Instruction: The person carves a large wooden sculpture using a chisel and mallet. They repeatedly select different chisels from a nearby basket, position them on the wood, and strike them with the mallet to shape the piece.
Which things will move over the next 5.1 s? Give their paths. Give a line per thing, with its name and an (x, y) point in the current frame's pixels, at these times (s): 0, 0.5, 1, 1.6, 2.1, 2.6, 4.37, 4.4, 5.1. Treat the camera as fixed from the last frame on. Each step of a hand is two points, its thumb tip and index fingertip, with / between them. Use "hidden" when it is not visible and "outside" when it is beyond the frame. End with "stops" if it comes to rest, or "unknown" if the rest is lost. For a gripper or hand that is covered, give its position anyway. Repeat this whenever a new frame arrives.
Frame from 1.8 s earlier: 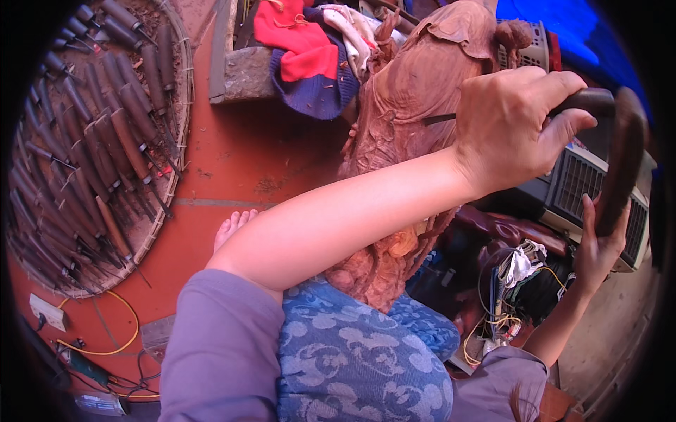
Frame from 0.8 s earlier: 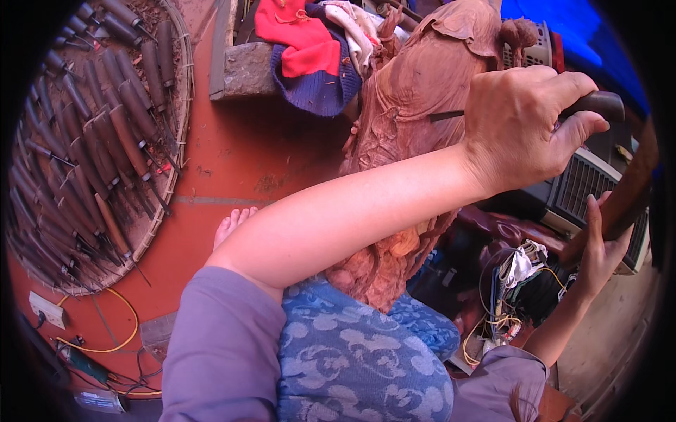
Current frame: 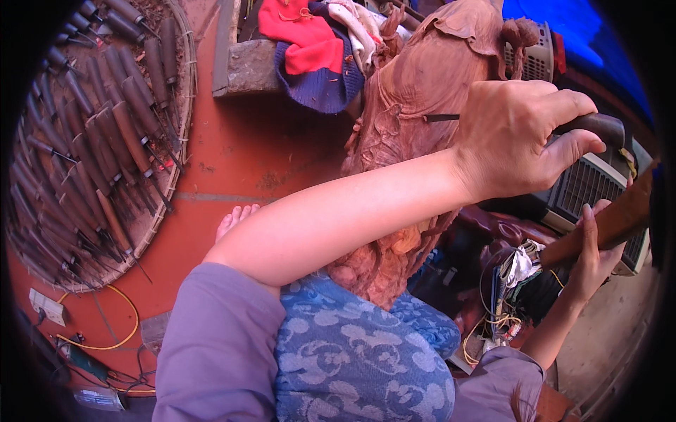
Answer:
wooden mallet: (610, 224) (609, 231) (612, 213) (602, 254) (594, 244) (589, 270) (595, 242) (595, 253) (584, 252)
dark-handled narrow chisel: (562, 127) (552, 146) (544, 161) (527, 176) (556, 195) (546, 156) (544, 157) (545, 157) (525, 185)
left hand: (595, 153)/(582, 115) (590, 176)/(577, 137) (582, 183)/(567, 148) (566, 211)/(554, 177) (590, 232)/(536, 193) (588, 176)/(532, 160) (593, 179)/(537, 159) (593, 182)/(536, 162) (568, 218)/(506, 188)
right hand: (587, 209)/(602, 200) (581, 213)/(608, 198) (576, 212)/(601, 199) (567, 222)/(591, 212) (542, 242)/(575, 223) (549, 245)/(569, 241) (553, 239)/(571, 230) (553, 242)/(571, 233) (542, 241)/(556, 236)

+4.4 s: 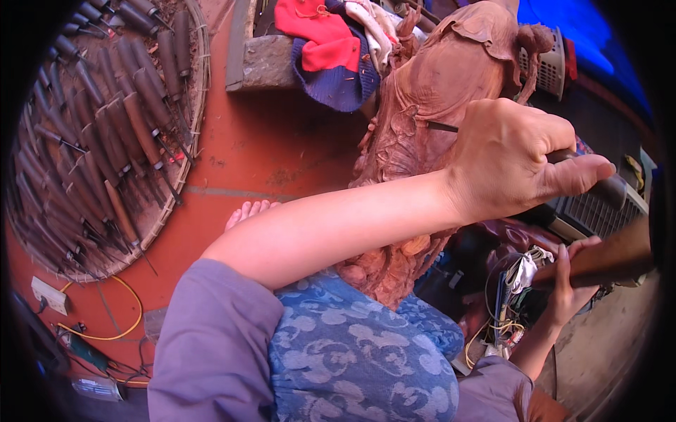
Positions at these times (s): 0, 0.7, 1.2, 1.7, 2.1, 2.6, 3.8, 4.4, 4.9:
wooden mallet: (602, 262) (590, 260) (565, 261) (564, 290) (573, 279) (576, 264) (462, 237) stops
dark-handled narrow chisel: (558, 160) (538, 186) (532, 210) (542, 191) (524, 196) (521, 289) (139, 200) (111, 186) (118, 185)
left hand: (604, 186)/(549, 165) (579, 222)/(519, 189) (549, 220)/(505, 199) (573, 199)/(517, 184) (553, 201)/(497, 191) (540, 320)/(514, 271) (153, 213)/(139, 208) (130, 196)/(111, 193) (135, 196)/(118, 196)
right hand: (561, 248)/(579, 240) (550, 246)/(564, 242) (531, 249)/(553, 243) (523, 254)/(547, 254) (534, 256)/(559, 244) (527, 265)/(539, 254) (449, 249)/(452, 215) stops

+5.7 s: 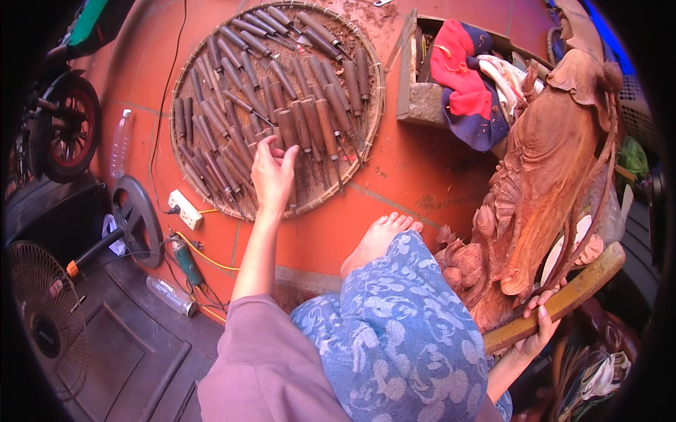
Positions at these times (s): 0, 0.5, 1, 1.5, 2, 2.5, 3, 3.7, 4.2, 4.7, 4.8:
wooden mallet: (560, 303) (560, 302) (557, 305) (557, 306) (554, 312) (558, 313) (605, 325) hidden hidden hidden hidden
light-brown-handled chisel: (291, 179) (291, 179) (287, 180) (483, 190) hidden hidden hidden hidden hidden hidden hidden
left hand: (292, 149)/(274, 140) (279, 160)/(276, 155) (284, 198)/(275, 186) (479, 209)/(490, 182) unknown
right hand: (543, 307)/(562, 279) (543, 308)/(562, 279) (538, 312)/(558, 281) (539, 314)/(559, 283) (540, 315)/(555, 291) (541, 318)/(563, 289) (574, 336)/(604, 293) unknown

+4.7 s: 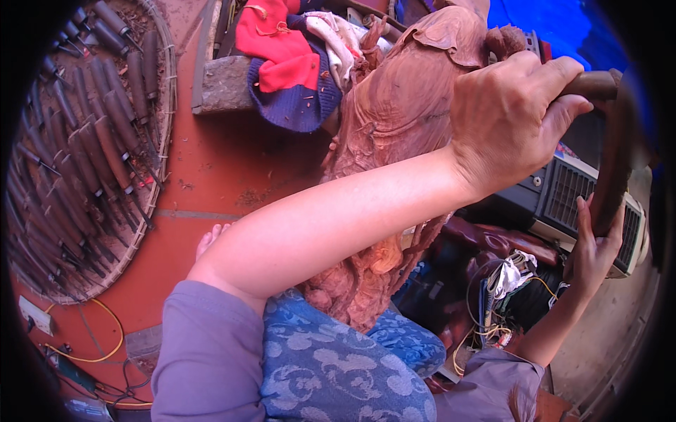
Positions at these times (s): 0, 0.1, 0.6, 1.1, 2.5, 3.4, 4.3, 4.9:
wooden mallet: (615, 169) (618, 186) (615, 194) (615, 200) (607, 223) (600, 238) (611, 222) (602, 254)
light-brown-handled chisel: (567, 88) (566, 89) (564, 95) (564, 102) (550, 128) (553, 140) (535, 160) (522, 174)
left hand: (585, 112)/(573, 78) (583, 114)/(571, 79) (583, 123)/(573, 84) (584, 132)/(576, 88) (575, 156)/(568, 108) (592, 172)/(549, 151) (583, 200)/(541, 164) (566, 223)/(532, 173)
right hand: (586, 200)/(605, 185) (584, 202)/(603, 187) (582, 206)/(599, 192) (580, 210)/(597, 196) (573, 222)/(590, 212) (566, 231)/(608, 201) (569, 234)/(585, 224) (564, 234)/(581, 223)

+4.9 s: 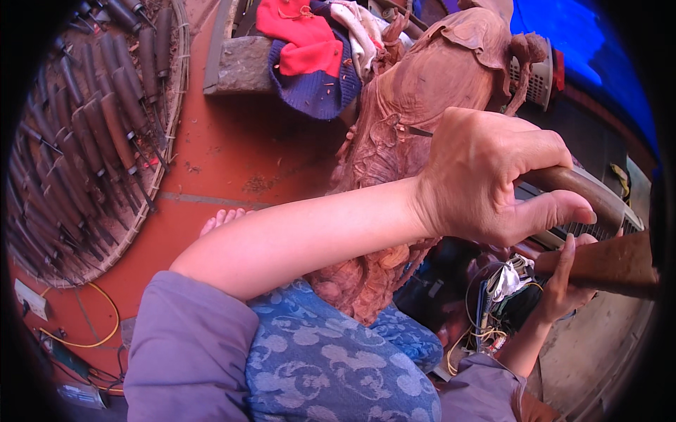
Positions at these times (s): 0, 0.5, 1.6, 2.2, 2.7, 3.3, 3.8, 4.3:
wooden mallet: (604, 264) (595, 281) (600, 288) (582, 278) (485, 247) (451, 247) (432, 236) (419, 253)
light-brown-handled chisel: (539, 178) (522, 192) (520, 200) (528, 250) (520, 376) (508, 384) (463, 318) (63, 207)
left hand: (578, 229)/(548, 178) (565, 242)/(528, 191) (560, 251)/(502, 204) (554, 289)/(510, 243) (589, 329)/(560, 392) (577, 341)/(582, 382) (475, 328)/(461, 314) (67, 205)/(69, 207)
right hand: (569, 241)/(586, 231) (561, 247)/(587, 236) (553, 250)/(603, 251) (526, 259)/(559, 240) (440, 277)/(461, 243) (414, 275)/(426, 258) (395, 272)/(409, 253) (397, 270)/(409, 250)

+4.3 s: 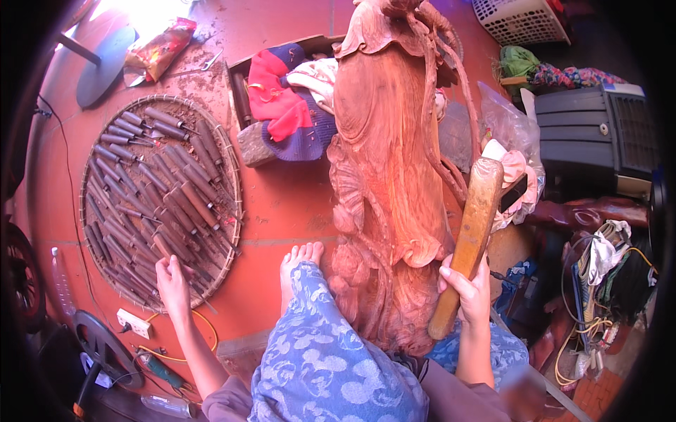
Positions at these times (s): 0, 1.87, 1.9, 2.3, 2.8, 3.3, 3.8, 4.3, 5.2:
wooden mallet: (468, 248) (481, 237) (481, 236) (482, 235) (479, 234) (469, 245) (472, 250) (528, 231) (576, 164)
wide-bladed chisel: hidden hidden hidden hidden hidden hidden (118, 208) (461, 120) (443, 64)
left hand: (171, 256)/(173, 258) (135, 300)/(132, 300) (135, 300)/(132, 299) (160, 284)/(155, 283) (231, 281)/(230, 276) (149, 231)/(141, 237) (115, 187)/(111, 181) (540, 88)/(533, 57) (492, 1)/outside
right hand: (445, 270)/(459, 248) (459, 257)/(470, 231) (459, 257)/(470, 230) (457, 256)/(469, 231) (457, 257)/(469, 230) (449, 265)/(463, 242) (449, 267)/(460, 247) (503, 242)/(519, 216) (537, 209)/(557, 178)

